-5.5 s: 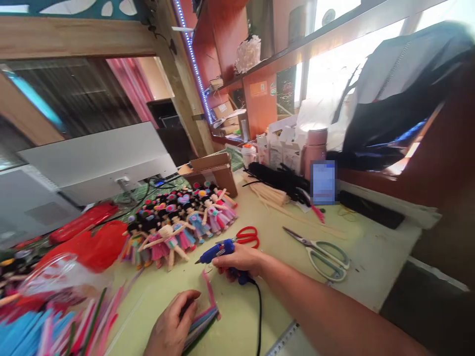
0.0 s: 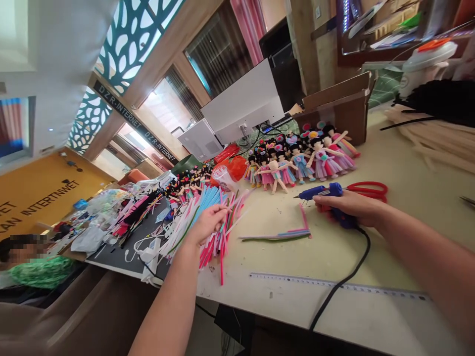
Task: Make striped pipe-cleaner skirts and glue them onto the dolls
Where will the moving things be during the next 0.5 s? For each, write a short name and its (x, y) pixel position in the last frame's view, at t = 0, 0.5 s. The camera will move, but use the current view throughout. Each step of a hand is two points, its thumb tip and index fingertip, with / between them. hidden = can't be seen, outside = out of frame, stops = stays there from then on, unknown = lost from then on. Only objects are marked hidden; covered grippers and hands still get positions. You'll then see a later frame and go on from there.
light pink pipe cleaner: (231, 205) (280, 222)
left hand: (229, 211)/(229, 213) (275, 223)/(276, 222)

